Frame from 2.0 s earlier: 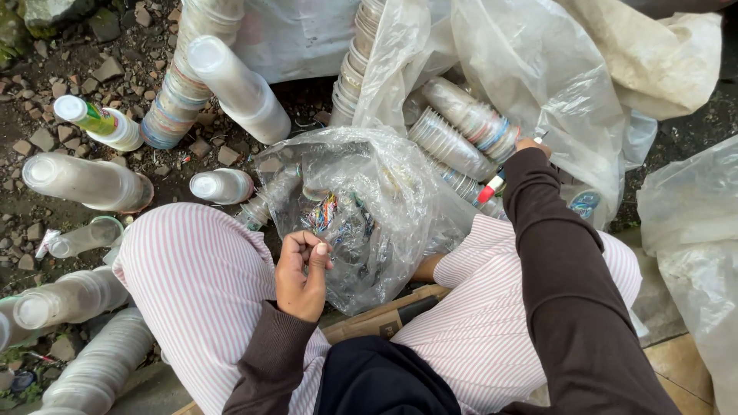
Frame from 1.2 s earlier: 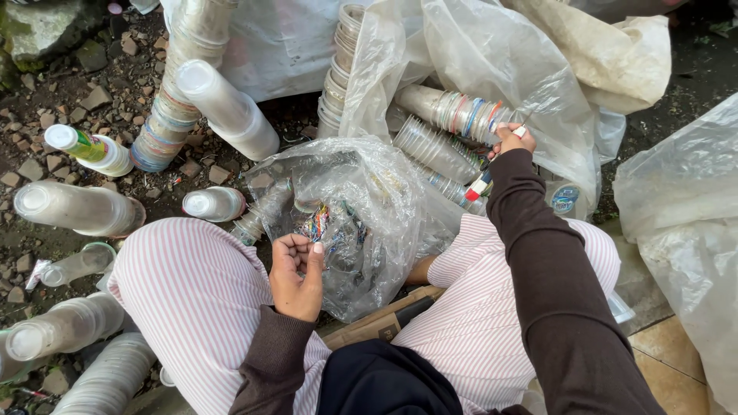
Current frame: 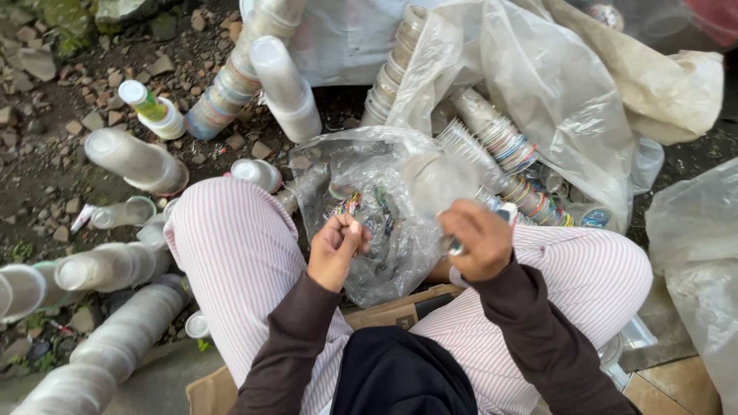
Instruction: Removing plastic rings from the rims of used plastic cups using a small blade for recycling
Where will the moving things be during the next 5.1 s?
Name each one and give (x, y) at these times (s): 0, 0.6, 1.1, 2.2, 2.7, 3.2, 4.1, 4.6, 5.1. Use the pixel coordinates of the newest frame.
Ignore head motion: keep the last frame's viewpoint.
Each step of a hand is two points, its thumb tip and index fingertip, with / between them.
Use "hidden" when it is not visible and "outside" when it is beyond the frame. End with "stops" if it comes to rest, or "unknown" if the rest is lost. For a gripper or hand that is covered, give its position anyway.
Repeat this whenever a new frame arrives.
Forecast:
red, white and black utility knife: (475, 232) (436, 250) (442, 247) (397, 252) (386, 249) (390, 252) (386, 244) (408, 250) (397, 269)
clear plastic cup: (441, 187) (388, 227) (391, 221) (338, 207) stops
left hand: (356, 225)/(356, 226) (395, 252)/(378, 208) (395, 252)/(386, 246) (365, 231)/(348, 220) (364, 235)/(357, 229) (361, 237)/(358, 230) (357, 235)/(352, 225) (358, 236)/(353, 226) (360, 229)/(348, 220)
right hand: (441, 218)/(441, 220) (410, 246)/(407, 249) (415, 236)/(414, 234) (390, 259)/(391, 232) (378, 259)/(386, 232) (371, 253)/(379, 222) (380, 252)/(386, 218) (378, 248)/(374, 221) (385, 243)/(373, 223)

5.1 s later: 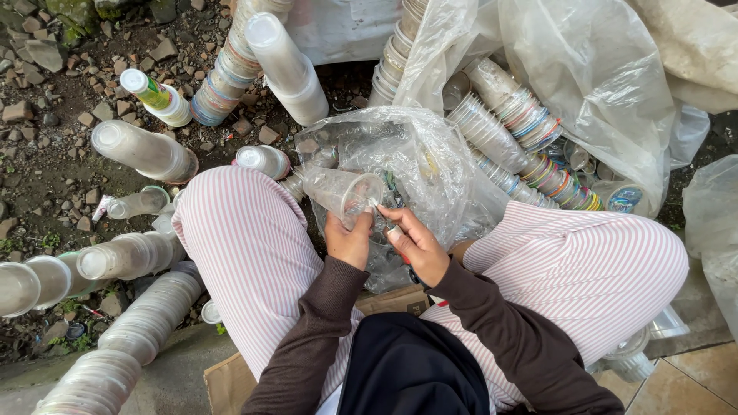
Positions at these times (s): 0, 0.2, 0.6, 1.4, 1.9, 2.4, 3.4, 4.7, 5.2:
red, white and black utility knife: (406, 256) (392, 240) (399, 238) (404, 253) (393, 240) (399, 240) (397, 239) (429, 216) (440, 237)
clear plastic cup: (344, 193) (338, 194) (335, 197) (336, 194) (336, 196) (332, 197) (336, 193) (380, 195) (388, 209)
left hand: (368, 215)/(356, 206) (365, 215)/(342, 204) (358, 218)/(333, 200) (363, 213)/(348, 204) (361, 213)/(346, 207) (360, 209)/(345, 205) (362, 209)/(343, 200) (377, 222)/(368, 210) (379, 213)/(368, 194)
right hand: (392, 230)/(379, 209) (387, 241)/(382, 204) (382, 236)/(381, 198) (390, 228)/(373, 204) (385, 236)/(379, 196) (389, 235)/(381, 207) (387, 239)/(376, 211) (402, 214)/(413, 209) (417, 207)/(423, 209)

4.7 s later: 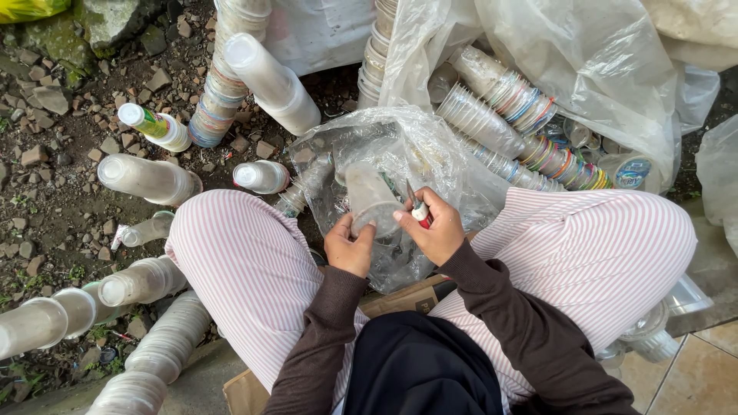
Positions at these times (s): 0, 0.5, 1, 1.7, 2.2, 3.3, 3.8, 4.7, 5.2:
red, white and black utility knife: (422, 216) (435, 235) (435, 243) (398, 238) (396, 237) (395, 235) (398, 232) (422, 254) (398, 240)
clear plastic cup: (372, 199) (380, 212) (383, 206) (370, 214) (368, 214) (369, 215) (370, 214) (375, 215) (372, 221)
left hand: (374, 225)/(364, 214) (371, 218)/(357, 201) (403, 237)/(390, 220) (370, 223)/(373, 217) (377, 227)/(378, 226) (374, 227)/(372, 227) (381, 230)/(380, 233) (380, 230)/(371, 206) (367, 228)/(356, 206)
right hand: (395, 216)/(405, 210) (409, 208)/(415, 209) (412, 207)/(416, 205) (389, 242)/(387, 207) (387, 244)/(390, 211) (382, 239)/(383, 205) (392, 231)/(385, 194) (392, 224)/(393, 204) (388, 240)/(382, 205)

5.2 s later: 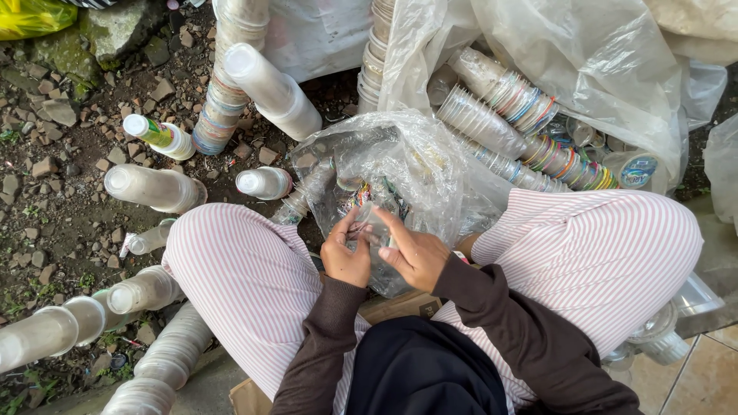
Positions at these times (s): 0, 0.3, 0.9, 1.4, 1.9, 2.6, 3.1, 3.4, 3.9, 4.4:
red, white and black utility knife: (398, 242) (429, 243) (397, 235) (413, 254) (409, 236) (396, 237) (399, 236) (397, 238) (399, 239) (418, 247)
left hand: (367, 231)/(355, 209) (373, 235)/(373, 220) (381, 236)/(382, 232) (386, 230)/(373, 212) (377, 232)/(381, 218) (375, 235)/(374, 208) (382, 238)/(383, 219) (375, 239)/(373, 212) (381, 242)/(381, 218) (371, 230)/(377, 220)
right hand: (387, 243)/(380, 208) (390, 241)/(380, 202) (385, 238)/(380, 215) (394, 223)/(380, 217) (394, 220)/(382, 202) (393, 240)/(379, 205) (390, 238)/(379, 217) (384, 240)/(372, 217) (383, 234)/(371, 215) (402, 219)/(381, 209)

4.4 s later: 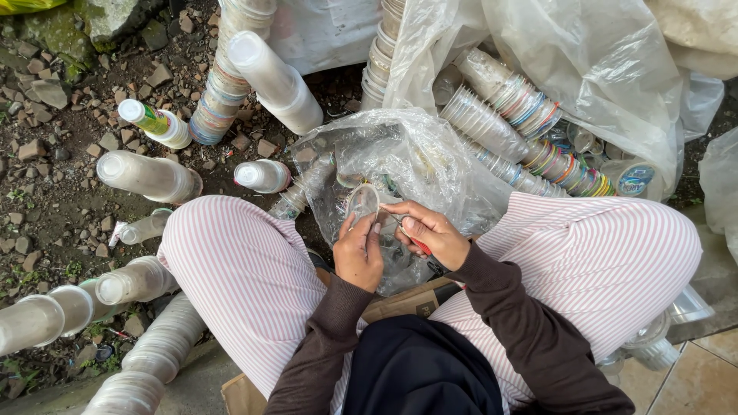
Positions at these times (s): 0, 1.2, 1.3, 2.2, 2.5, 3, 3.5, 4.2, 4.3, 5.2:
red, white and black utility knife: (421, 247) (406, 239) (407, 239) (424, 247) (425, 225) (438, 240) (431, 241) (404, 235) (403, 235) (407, 239)
left hand: (375, 227)/(381, 218) (381, 236)/(385, 221) (384, 236)/(390, 227) (376, 228)/(387, 216) (378, 229)/(392, 220) (373, 231)/(381, 211) (378, 234)/(385, 218) (384, 236)/(378, 230) (380, 233)/(376, 233) (387, 234)/(384, 236)
right hand: (407, 218)/(385, 207) (388, 238)/(377, 211) (392, 236)/(381, 212) (407, 215)/(390, 197) (411, 209)/(396, 186) (393, 243)/(385, 206) (394, 246)/(389, 213) (378, 242)/(377, 211) (385, 241)/(383, 202) (392, 226)/(386, 216)

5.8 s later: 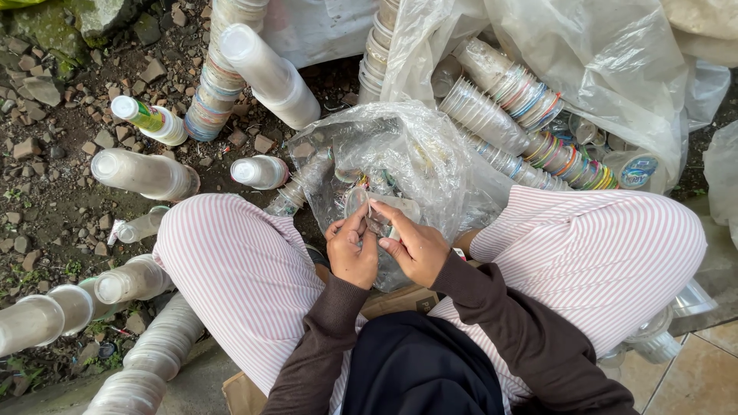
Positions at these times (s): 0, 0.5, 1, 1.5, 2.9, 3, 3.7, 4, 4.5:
red, white and black utility knife: (399, 236) (398, 235) (417, 252) (414, 238) (425, 239) (424, 241) (422, 240) (418, 239) (409, 225)
clear plastic cup: (374, 211) (373, 210) (367, 207) (369, 208) (370, 211) (370, 211) (355, 209) (353, 210) (361, 211)
left hand: (371, 227)/(368, 204) (373, 229)/(373, 204) (375, 222)/(379, 204) (370, 225)/(370, 206) (375, 231)/(381, 234) (374, 230)/(379, 228) (367, 223)/(375, 214) (366, 225)/(376, 223) (369, 230)/(387, 221)
right hand: (383, 241)/(374, 203) (384, 237)/(373, 206) (400, 219)/(385, 206) (386, 240)/(376, 201) (385, 236)/(383, 210) (385, 241)/(382, 208) (389, 236)/(382, 202) (386, 235)/(381, 209) (389, 225)/(388, 205)

